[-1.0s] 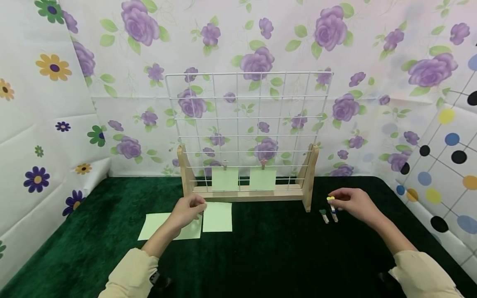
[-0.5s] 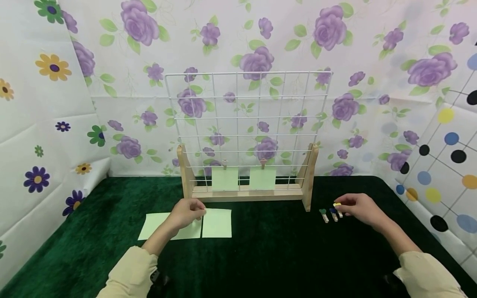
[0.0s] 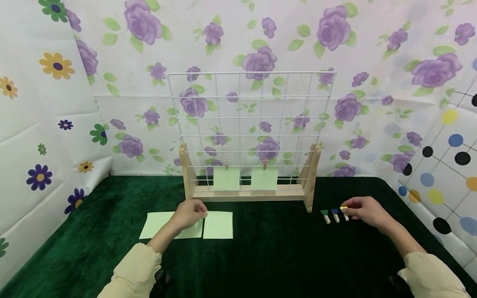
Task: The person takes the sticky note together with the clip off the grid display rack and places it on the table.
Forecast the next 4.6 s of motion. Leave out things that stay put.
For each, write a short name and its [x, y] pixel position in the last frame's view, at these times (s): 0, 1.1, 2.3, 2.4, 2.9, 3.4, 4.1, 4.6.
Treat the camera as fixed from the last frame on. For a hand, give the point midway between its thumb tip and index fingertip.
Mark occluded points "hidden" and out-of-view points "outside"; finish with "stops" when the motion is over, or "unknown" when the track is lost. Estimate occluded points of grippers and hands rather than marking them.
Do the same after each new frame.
left hand: [204, 211] [204, 211] [203, 193] [205, 191] [208, 180] [210, 177] [213, 172] [214, 172]
right hand: [336, 207] [336, 208] [323, 194] [316, 194] [284, 189] [261, 175] [231, 164] [224, 161]

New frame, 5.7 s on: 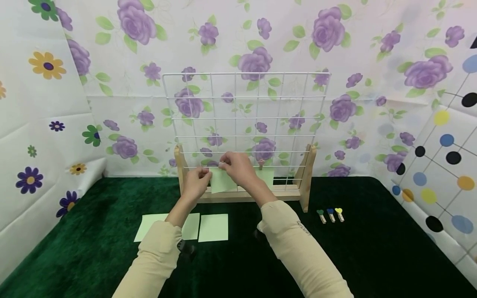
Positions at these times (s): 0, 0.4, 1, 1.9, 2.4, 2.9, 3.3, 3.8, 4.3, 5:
light green sticky note: [223, 180] [222, 181] [223, 181] [220, 185] [219, 194] [224, 195] [227, 202] [230, 209] [233, 214] [238, 221]
wooden clip with white heart: [222, 166] [222, 165] [221, 165] [222, 166] [224, 176] [231, 178] [245, 184] [264, 193] [285, 197] [322, 202]
left hand: [210, 172] [209, 172] [209, 173] [206, 176] [207, 181] [211, 183] [212, 188] [216, 196] [216, 201] [223, 206]
right hand: [218, 163] [217, 162] [217, 163] [218, 162] [220, 172] [227, 176] [240, 181] [258, 190] [279, 193] [315, 196]

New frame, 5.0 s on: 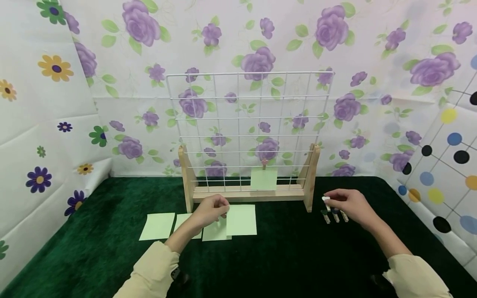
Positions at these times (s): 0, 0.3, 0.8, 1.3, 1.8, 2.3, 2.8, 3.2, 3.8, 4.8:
wooden clip with white heart: [326, 202] [341, 201] [352, 205] [353, 212] stops
left hand: [227, 205] [233, 207] [233, 209] [233, 210] [232, 210] [231, 210] [232, 209] [232, 207] [230, 202] [229, 193]
right hand: [319, 196] [332, 196] [343, 200] [345, 207] [344, 207] [344, 207] [344, 207] [346, 204] [345, 194] [318, 191]

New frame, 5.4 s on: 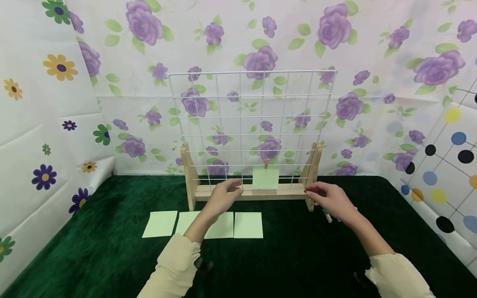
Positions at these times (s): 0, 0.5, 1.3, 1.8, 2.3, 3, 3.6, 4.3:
left hand: [239, 184] [245, 177] [250, 171] [251, 171] stops
right hand: [301, 189] [288, 180] [269, 162] [262, 160] stops

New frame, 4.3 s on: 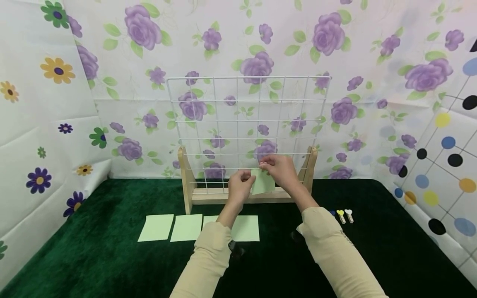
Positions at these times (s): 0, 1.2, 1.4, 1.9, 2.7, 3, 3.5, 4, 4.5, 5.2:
light green sticky note: [262, 181] [261, 187] [261, 188] [261, 188] [265, 200] [267, 206] [269, 214] [273, 224] [276, 226] [277, 225]
wooden clip with pink heart: [262, 166] [264, 167] [264, 167] [265, 166] [273, 179] [283, 184] [300, 195] [321, 200] [341, 202] [356, 208]
left hand: [251, 174] [249, 180] [249, 179] [249, 178] [251, 185] [253, 192] [254, 199] [259, 207] [262, 210] [262, 211]
right hand: [256, 164] [259, 164] [259, 164] [260, 163] [268, 175] [277, 179] [293, 189] [313, 194] [333, 195] [347, 202]

